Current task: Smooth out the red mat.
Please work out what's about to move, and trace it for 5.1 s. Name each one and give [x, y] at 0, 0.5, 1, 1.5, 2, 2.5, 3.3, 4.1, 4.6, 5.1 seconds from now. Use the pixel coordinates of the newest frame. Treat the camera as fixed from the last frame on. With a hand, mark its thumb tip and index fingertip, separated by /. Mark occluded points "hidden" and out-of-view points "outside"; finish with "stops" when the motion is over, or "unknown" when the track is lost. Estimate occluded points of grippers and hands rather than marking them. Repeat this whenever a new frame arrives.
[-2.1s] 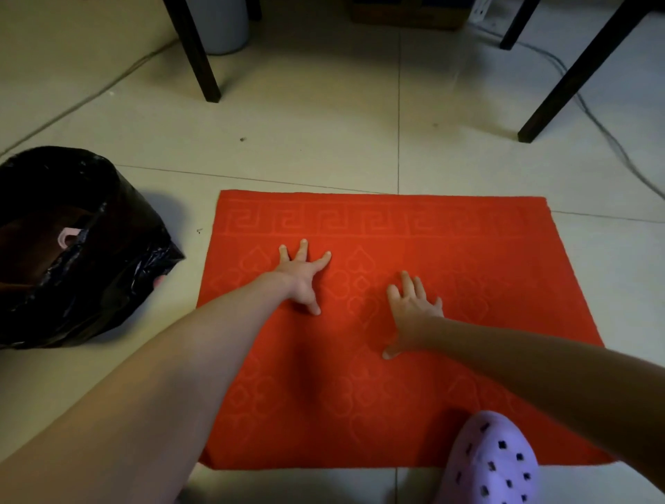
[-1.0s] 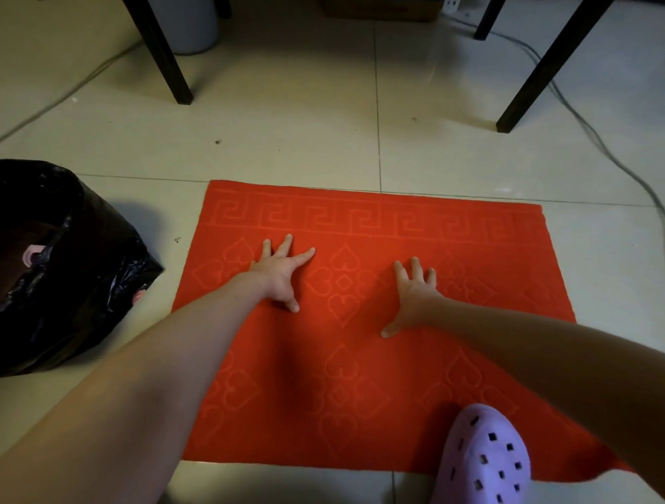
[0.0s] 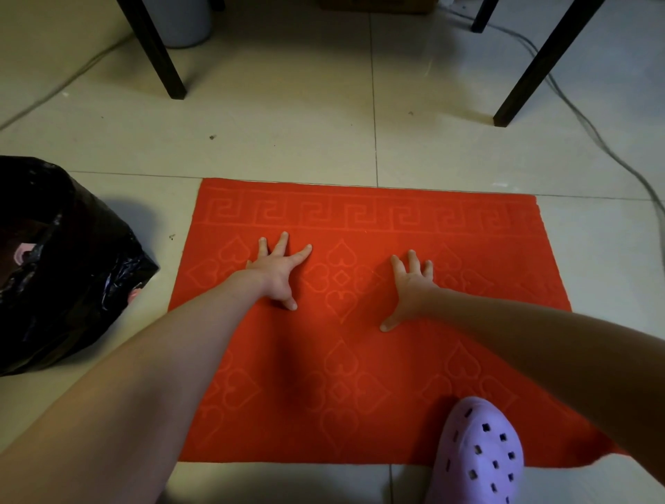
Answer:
red patterned mat: [372, 306] [374, 305] [382, 309] [369, 320] [371, 320] [375, 313] [382, 306] [382, 306] [382, 306] [383, 312]
left hand: [294, 308]/[309, 244] [294, 308]/[310, 245] [210, 349]/[205, 325] [149, 414]/[139, 395] [140, 419]/[134, 415] [145, 402]/[171, 398] [161, 369]/[163, 369] [279, 348]/[294, 330] [405, 332]/[417, 325] [525, 392]/[536, 372]
right hand: [381, 331]/[394, 253] [383, 331]/[395, 253] [260, 361]/[262, 325] [171, 439]/[184, 397] [146, 436]/[175, 407] [160, 426]/[185, 417] [236, 417]/[209, 394] [342, 339]/[314, 334] [487, 369]/[477, 350] [558, 415]/[584, 403]

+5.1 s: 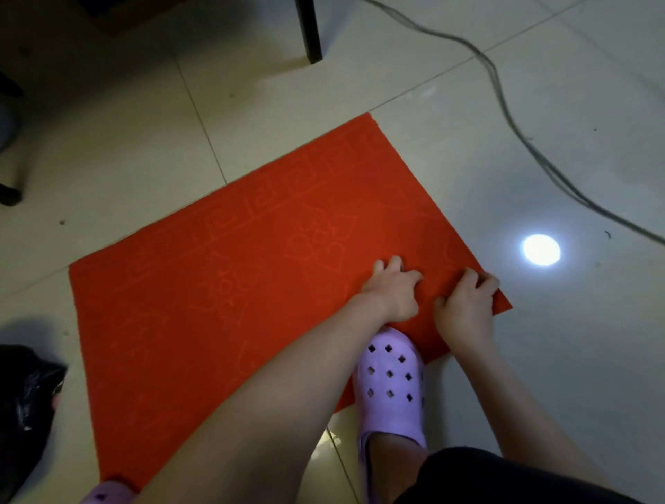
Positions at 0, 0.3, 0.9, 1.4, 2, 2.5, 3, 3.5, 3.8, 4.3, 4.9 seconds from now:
left hand: [408, 299]/[420, 274] [432, 303]/[439, 282] [468, 303]/[446, 276] [438, 295]/[433, 292] [441, 326]/[474, 304] [439, 327]/[475, 304] [433, 312]/[456, 300] [441, 323]/[469, 267] [432, 332]/[464, 262] [439, 320]/[476, 282] [387, 285]/[407, 283]
right hand: [447, 302]/[467, 279] [484, 290]/[496, 283] [455, 262]/[456, 280] [440, 286]/[441, 285] [492, 314]/[497, 303] [485, 325]/[495, 312] [473, 305]/[498, 296] [450, 323]/[484, 281] [463, 325]/[484, 295] [470, 326]/[495, 297] [441, 324]/[459, 288]

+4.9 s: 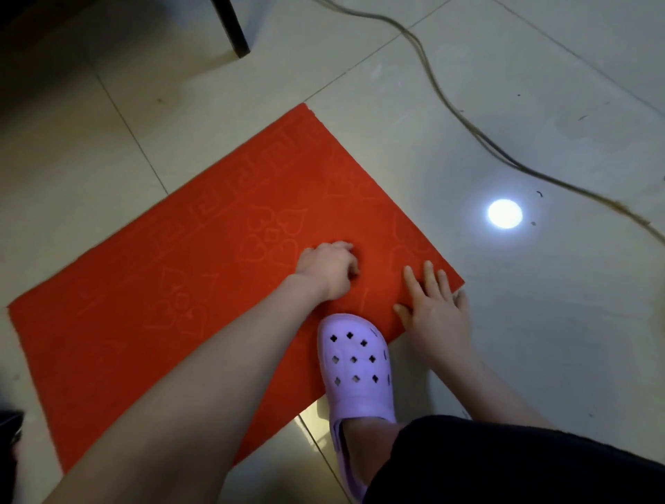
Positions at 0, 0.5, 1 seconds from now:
red patterned mat: [222, 309] [234, 301] [234, 301]
left hand: [342, 273]/[362, 268] [241, 341]/[240, 307] [229, 399]/[194, 338]
right hand: [399, 303]/[411, 265] [286, 294]/[275, 265] [280, 321]/[268, 264]

